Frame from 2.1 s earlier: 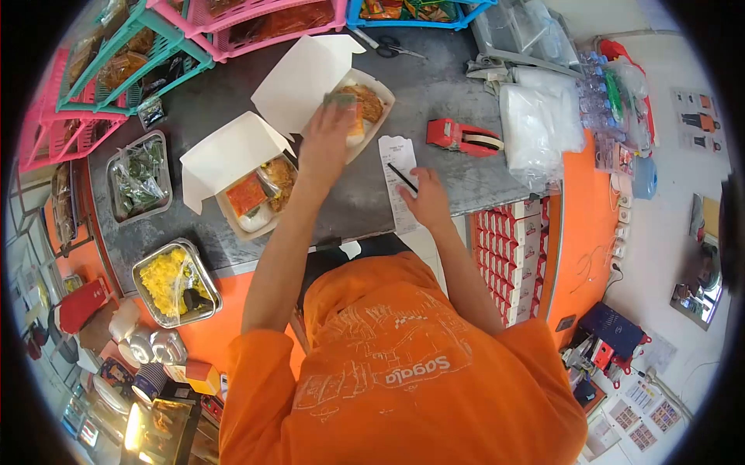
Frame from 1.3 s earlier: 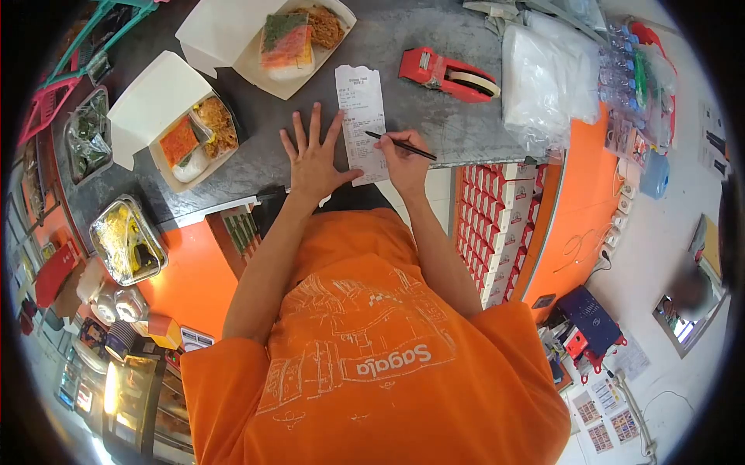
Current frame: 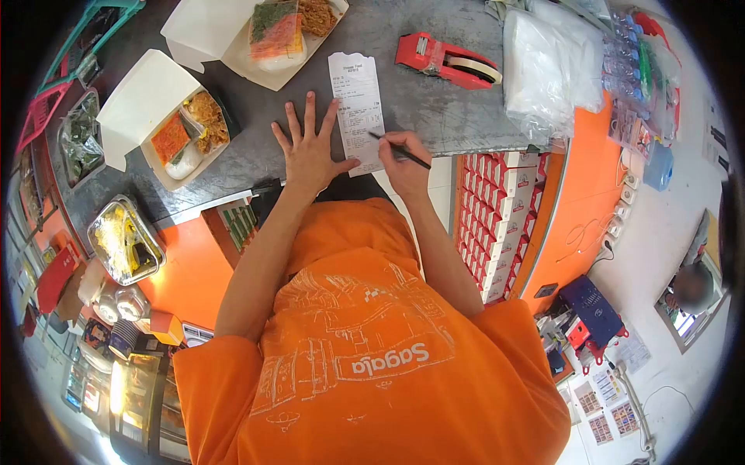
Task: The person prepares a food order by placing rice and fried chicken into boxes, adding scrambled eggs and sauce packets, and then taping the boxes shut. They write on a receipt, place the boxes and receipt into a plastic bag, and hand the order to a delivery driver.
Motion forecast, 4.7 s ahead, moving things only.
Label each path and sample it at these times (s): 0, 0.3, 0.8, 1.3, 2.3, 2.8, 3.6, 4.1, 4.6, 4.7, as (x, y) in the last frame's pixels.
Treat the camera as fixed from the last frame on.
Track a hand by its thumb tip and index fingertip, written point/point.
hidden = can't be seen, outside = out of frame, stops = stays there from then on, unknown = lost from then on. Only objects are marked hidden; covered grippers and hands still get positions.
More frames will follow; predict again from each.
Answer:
red cardboard meal box: (184, 134) (184, 134) (184, 134) (184, 134) (179, 169) (204, 172) (206, 171) (213, 154) (215, 145) (215, 143)
black pen: (399, 150) (398, 153) (414, 146) (357, 113) stops
red tape dispenser: (447, 60) (447, 60) (447, 60) (447, 60) (447, 60) (447, 60) (447, 60) (445, 60) (435, 57) (430, 47)
right hand: (381, 139)/(387, 136) (379, 145)/(384, 141) (396, 136)/(400, 138) (260, 134)/(279, 129) (218, 121)/(220, 113) (243, 143)/(239, 125) (231, 182)/(199, 154) (400, 41)/(449, 18) (436, 76)/(449, 68) (431, 68)/(424, 68)

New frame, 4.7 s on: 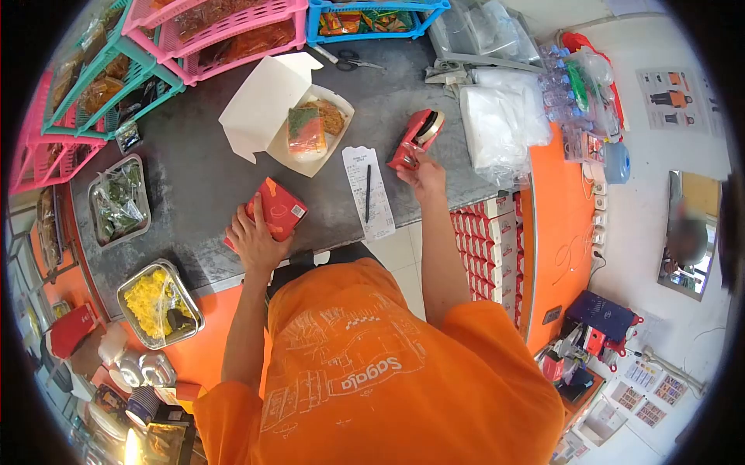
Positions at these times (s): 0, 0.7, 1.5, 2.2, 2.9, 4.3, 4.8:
red cardboard meal box: (270, 214) (270, 220) (224, 216) stops
red cardboard meal box: (306, 128) (306, 128) (288, 146) (318, 140) (314, 152) (220, 196) (216, 208)
left hand: (289, 229)/(257, 191) (279, 234)/(249, 194) (249, 166)/(211, 148) (271, 171)/(264, 163) (311, 182)/(288, 129) (237, 223)/(191, 180) (229, 231)/(186, 198)
right hand: (415, 150)/(410, 151) (281, 232)/(287, 241) (313, 122)/(329, 104) (349, 135)/(352, 127) (325, 179)/(297, 123) (404, 180)/(401, 179) (219, 223)/(230, 227)

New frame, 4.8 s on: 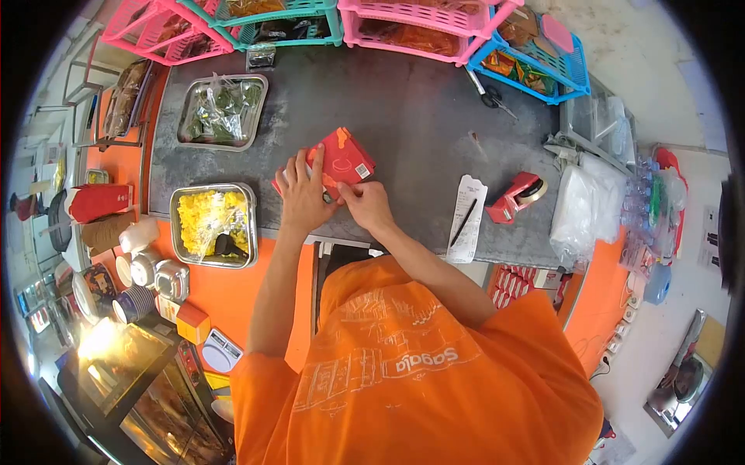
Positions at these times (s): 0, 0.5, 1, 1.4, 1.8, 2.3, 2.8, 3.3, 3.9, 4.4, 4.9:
red cardboard meal box: (331, 166) (328, 169) (317, 173) (317, 173) (317, 173) (326, 174) (363, 129) stops
white paper receipt: (467, 219) (467, 219) (468, 222) (440, 148) (382, 205) (364, 193) (383, 172) stops
clear plastic carrier bag: hidden hidden hidden hidden hidden hidden hidden (583, 235) (590, 267) (582, 241) (482, 270)
left hand: (341, 193)/(320, 143) (347, 154)/(341, 140) (466, 194)/(465, 176) (441, 130)/(438, 130) (391, 217)/(389, 215) (286, 221)/(287, 214) (336, 121)/(340, 125) (363, 223)/(356, 213) (591, 283)/(599, 267) (589, 252)/(588, 231) (450, 245)/(450, 248)
right hand: (337, 181)/(342, 190) (436, 188)/(436, 185) (502, 223)/(496, 220) (484, 188)/(481, 180) (355, 164)/(351, 161) (337, 123)/(347, 130) (393, 117)/(398, 138) (582, 249)/(591, 244) (583, 287)/(581, 291) (588, 253)/(585, 255) (530, 263)/(533, 245)

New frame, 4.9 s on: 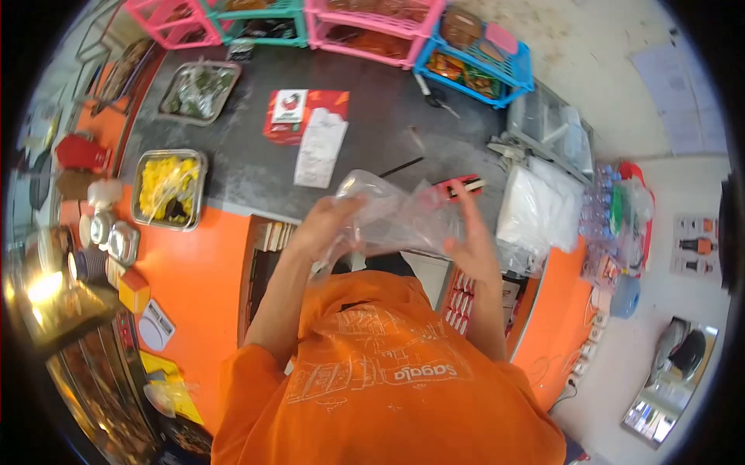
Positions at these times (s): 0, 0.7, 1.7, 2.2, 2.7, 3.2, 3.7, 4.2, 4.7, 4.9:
clear plastic carrier bag: (390, 217) (347, 267) (338, 240) (328, 252) (317, 240) (305, 243) (320, 219) (346, 254) (360, 298) (364, 289)
left hand: (354, 185)/(359, 197) (306, 271)/(312, 274) (274, 233)/(278, 227) (285, 234)/(276, 231) (235, 218)/(234, 227) (253, 199)/(243, 217) (257, 224)/(258, 205) (267, 260)/(259, 245) (299, 291)/(303, 288) (281, 297)/(289, 290)
right hand: (442, 209)/(449, 196) (347, 244)/(364, 257) (385, 227)/(402, 245) (330, 241)/(344, 236) (392, 234)/(400, 239) (338, 241)/(350, 261) (352, 207)/(369, 209) (407, 278)/(411, 274) (378, 350)/(363, 335) (431, 340)/(391, 312)

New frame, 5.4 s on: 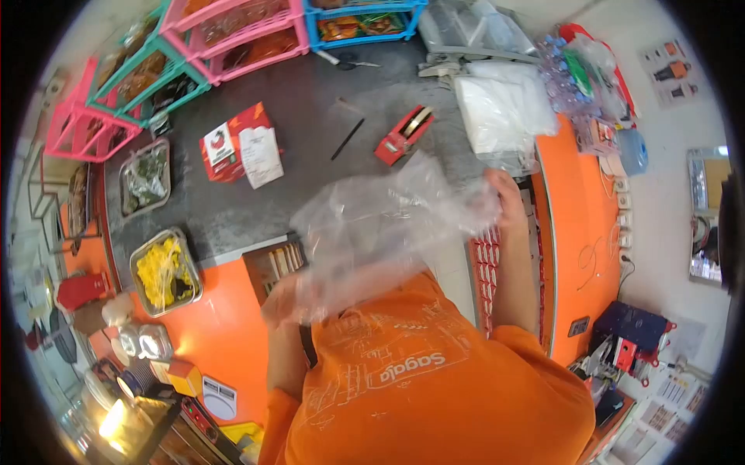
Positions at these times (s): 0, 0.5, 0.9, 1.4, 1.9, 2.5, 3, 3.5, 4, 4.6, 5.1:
red cardboard meal box: (236, 141) (236, 141) (236, 141) (236, 141) (236, 141) (236, 141) (236, 141) (240, 142) (424, 162) (412, 171) (412, 171)
white paper receipt: (261, 156) (261, 156) (261, 156) (261, 156) (261, 156) (261, 156) (261, 156) (261, 158) (448, 191) (437, 187) (436, 182)
clear plastic carrier bag: (384, 227) (394, 178) (415, 179) (455, 154) (449, 151) (449, 151) (416, 162) (369, 136) (369, 136) (409, 192) (390, 200)
thin clear plastic gloves: hidden hidden hidden (472, 27) (485, 14) (495, 36) hidden hidden hidden hidden hidden
left hand: (321, 277)/(328, 261) (377, 165)/(373, 172) (427, 174)/(420, 153) (489, 105)/(474, 94) (482, 18)/(477, 26) (467, 60)/(466, 67) (400, 194)/(376, 157) (201, 140)/(218, 146) (396, 156)/(381, 159) (390, 203)/(382, 200) (418, 218)/(401, 215)
right hand: (506, 169)/(487, 162) (428, 183)/(430, 155) (453, 165)/(443, 143) (478, 27)/(482, 32) (497, 25)/(499, 20) (489, 51)/(487, 52) (430, 163)/(420, 153) (251, 122)/(270, 123) (451, 151)/(453, 151) (442, 209)/(437, 202) (414, 222)/(405, 201)

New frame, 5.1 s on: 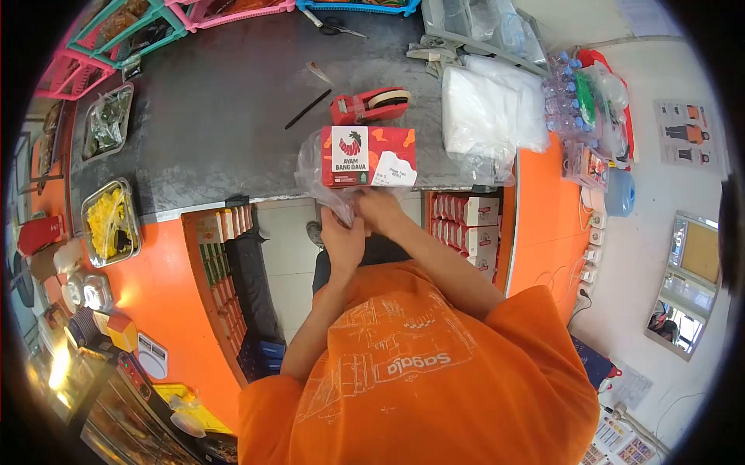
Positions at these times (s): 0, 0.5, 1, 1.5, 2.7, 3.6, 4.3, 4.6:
red cardboard meal box: (368, 157) (368, 157) (360, 157) (357, 168) (375, 142) (351, 137) (354, 139) (348, 140)
clear plastic carrier bag: (332, 186) (365, 189) (363, 169) (357, 157) (393, 134) (338, 126) (334, 120) (334, 119)
left hand: (360, 211)/(342, 203) (300, 152)/(302, 159) (327, 111)/(322, 121) (299, 140)/(291, 139) (459, 179)/(458, 136) (327, 128)/(320, 120) (317, 110)/(329, 132) (323, 110)/(334, 132)
right hand: (358, 212)/(354, 187) (428, 177)/(426, 182) (414, 133)/(408, 140) (409, 127)/(409, 115) (349, 172)/(357, 127) (436, 20)/(440, 19) (449, 18)/(452, 20) (455, 17)/(454, 19)

